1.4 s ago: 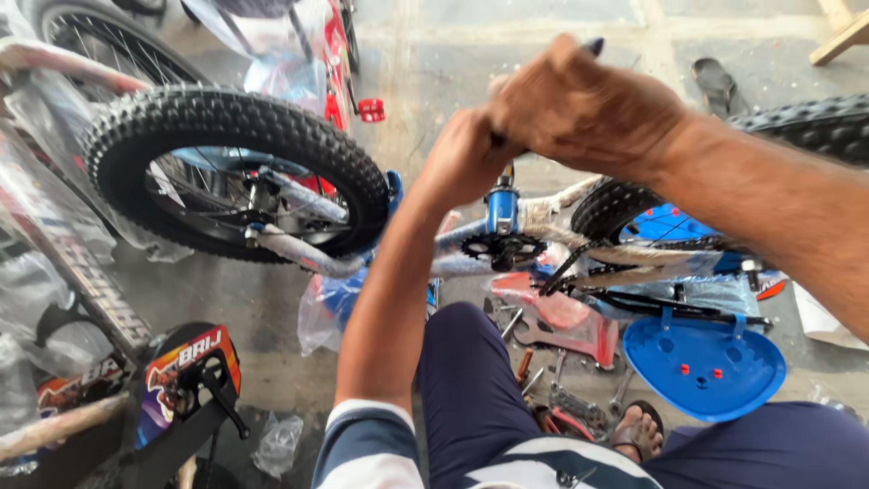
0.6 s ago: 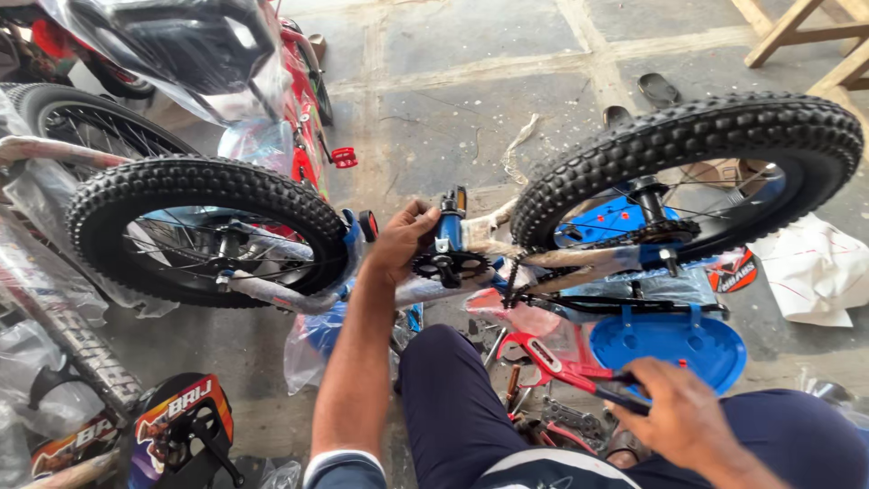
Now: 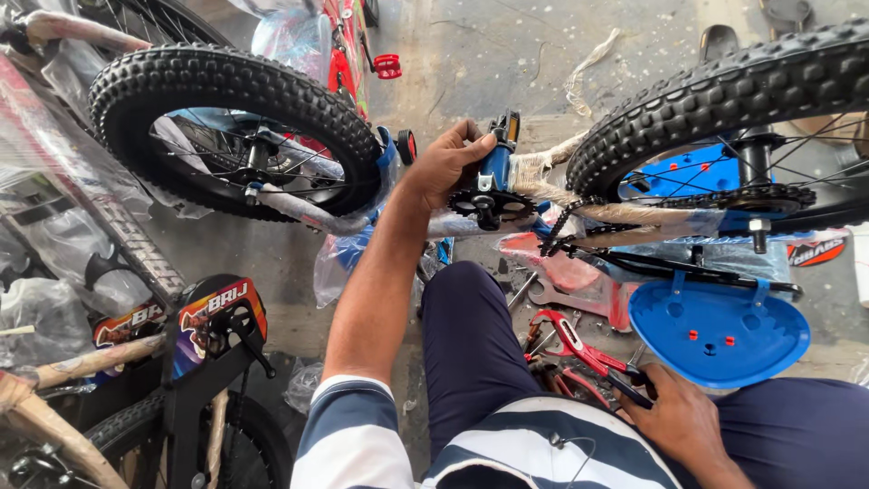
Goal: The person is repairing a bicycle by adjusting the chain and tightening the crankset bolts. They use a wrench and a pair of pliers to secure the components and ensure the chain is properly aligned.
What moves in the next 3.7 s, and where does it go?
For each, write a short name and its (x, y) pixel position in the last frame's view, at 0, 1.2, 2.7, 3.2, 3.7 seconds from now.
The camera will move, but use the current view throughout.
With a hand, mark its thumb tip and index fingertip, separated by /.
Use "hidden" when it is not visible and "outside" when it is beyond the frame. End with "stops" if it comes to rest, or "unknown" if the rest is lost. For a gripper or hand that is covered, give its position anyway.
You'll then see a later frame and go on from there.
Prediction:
red pliers with dark blue grips: (589, 355) (585, 352) (474, 111) (498, 114) (485, 118)
left hand: (491, 135)/(483, 145) (499, 130)/(496, 145) (491, 146)/(504, 128) (489, 147)/(505, 130) (496, 158)/(509, 135)
right hand: (620, 397)/(643, 379) (613, 393)/(633, 377) (479, 18)/(442, 30) (477, 56)/(464, 38) (488, 30)/(451, 38)

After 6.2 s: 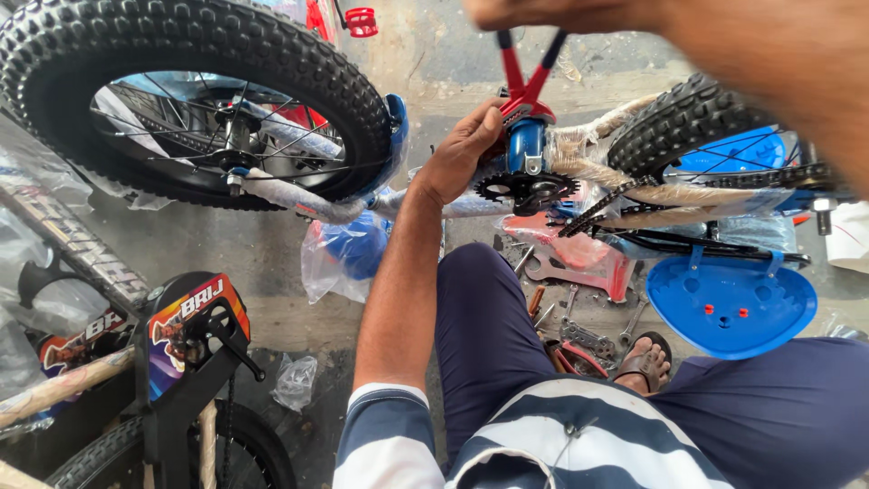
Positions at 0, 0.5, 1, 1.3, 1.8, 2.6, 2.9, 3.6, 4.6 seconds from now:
red pliers with dark blue grips: (525, 84) (540, 85) (556, 82) (525, 81) (538, 76) (609, 324) (592, 329) (592, 337) (586, 339)
left hand: (494, 113)/(522, 108) (473, 102)/(522, 108) (457, 94)/(524, 108) (459, 94)/(522, 103) (490, 125)/(519, 103) (516, 98)/(498, 114) (504, 86)/(499, 108) (484, 69)/(495, 92) (474, 71)/(490, 95)
right hand: (483, 27)/(502, 23) (465, 46)/(483, 33) (491, 59)/(503, 47) (524, 52)/(528, 48) (554, 48)/(544, 47) (655, 352)/(665, 336) (629, 354)/(645, 347) (633, 359)/(638, 336) (631, 362)/(636, 337)

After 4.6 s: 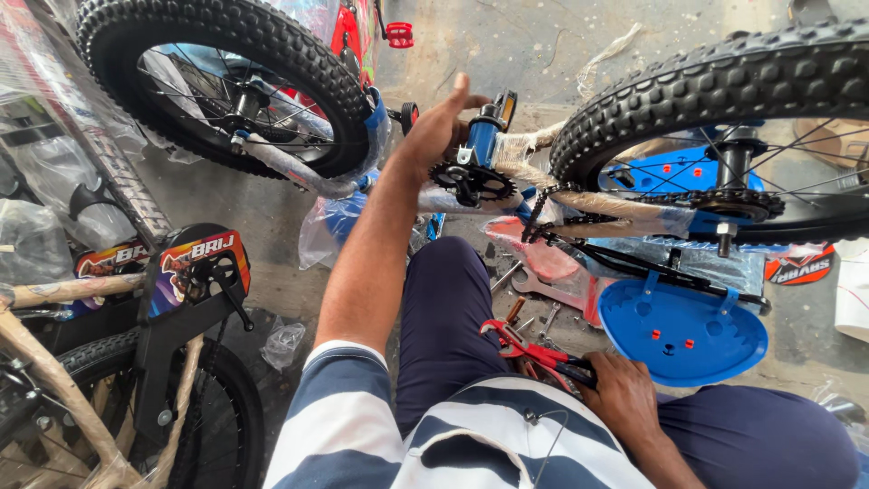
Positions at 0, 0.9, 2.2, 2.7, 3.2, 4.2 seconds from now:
left hand: (453, 84)/(475, 109) (471, 108)/(476, 116) (484, 119)/(491, 113) (486, 121)/(489, 110) (487, 121)/(494, 111) (486, 122)/(501, 107)

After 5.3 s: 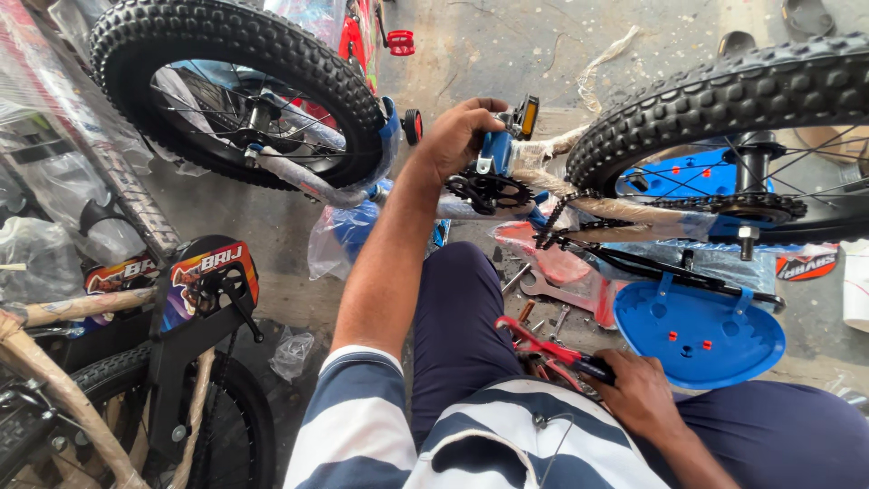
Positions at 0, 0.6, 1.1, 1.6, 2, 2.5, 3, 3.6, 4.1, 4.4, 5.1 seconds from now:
red pliers with dark blue grips: (554, 352) (615, 260) (598, 203) (513, 58) (503, 74) (508, 77) (509, 76) (507, 78) (513, 79) (524, 87) (515, 81)
left hand: (495, 122)/(504, 107) (504, 127)/(516, 116) (544, 130)/(552, 76) (536, 69)/(541, 63) (482, 43)/(492, 42) (467, 36)/(487, 33) (463, 38)/(481, 30) (454, 38)/(473, 36) (490, 49)/(506, 42) (518, 63)/(528, 56) (474, 49)/(491, 53)
right hand: (588, 378)/(595, 358) (627, 313)/(607, 319) (632, 261)/(640, 257) outside outside outside outside outside outside/(620, 1) outside/(578, 1) outside

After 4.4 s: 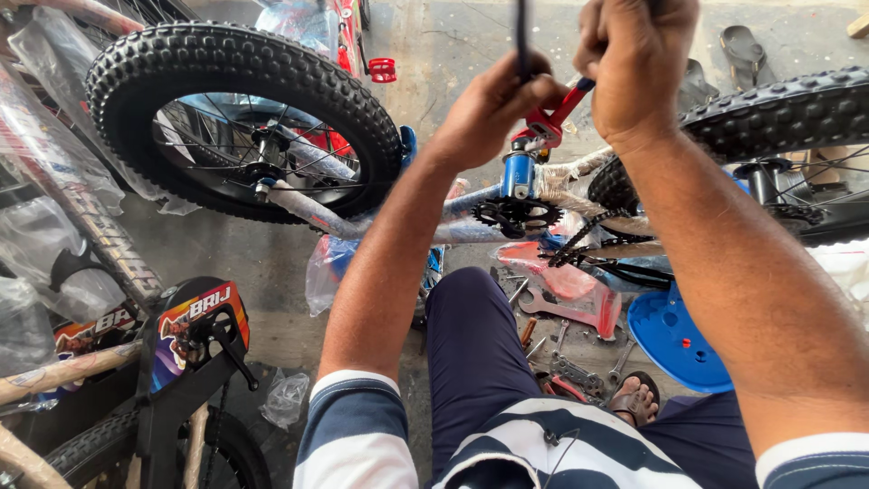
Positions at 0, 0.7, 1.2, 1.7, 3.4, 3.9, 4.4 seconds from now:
red pliers with dark blue grips: (550, 109) (541, 103) (552, 113) (540, 124) (519, 115) (658, 229) (792, 341)
black crankset with chainring and pedal: (516, 215) (516, 215) (516, 215) (516, 215) (516, 215) (520, 217) (490, 199)
left hand: (541, 85)/(545, 78) (499, 73)/(512, 75) (553, 97)/(550, 92) (551, 112)/(551, 100) (497, 121)/(497, 113) (473, 206)/(471, 209) (471, 235)/(491, 244)
right hand: outside/(611, 28) outside/(688, 9) outside/(600, 48) (587, 8)/(579, 69) (507, 15)/(486, 54) unknown

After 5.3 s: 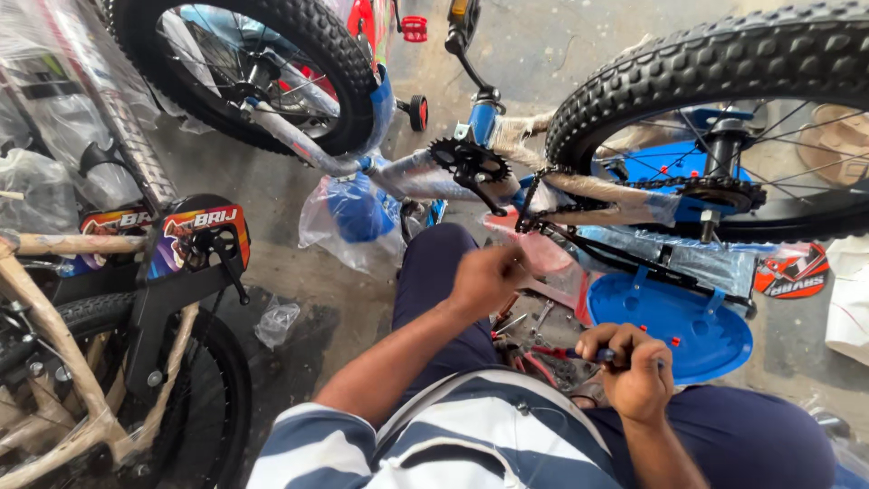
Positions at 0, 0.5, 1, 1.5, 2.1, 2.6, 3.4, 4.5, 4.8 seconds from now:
red pliers with dark blue grips: (577, 355) (563, 354) (561, 358) (551, 352) (548, 351) (545, 347) (543, 349) (582, 129) (495, 42)
black crankset with chainring and pedal: (470, 162) (466, 164) (468, 170) (470, 162) (473, 164) (471, 160) (470, 155) (453, 156) (453, 156)
left hand: (527, 274)/(515, 263) (414, 175)/(413, 165) (457, 169)/(444, 167) (464, 202)/(490, 222) (441, 174)/(452, 192) (511, 223)/(525, 204) (433, 159)/(425, 162) (406, 150)/(412, 151) (496, 24)/(492, 6)
right hand: (660, 353)/(616, 369) (648, 347)/(609, 365) (638, 346)/(606, 363) (634, 341)/(600, 360) (632, 342)/(600, 358) (618, 340)/(592, 358) (615, 340)/(589, 355) (739, 94)/(628, 127) unknown

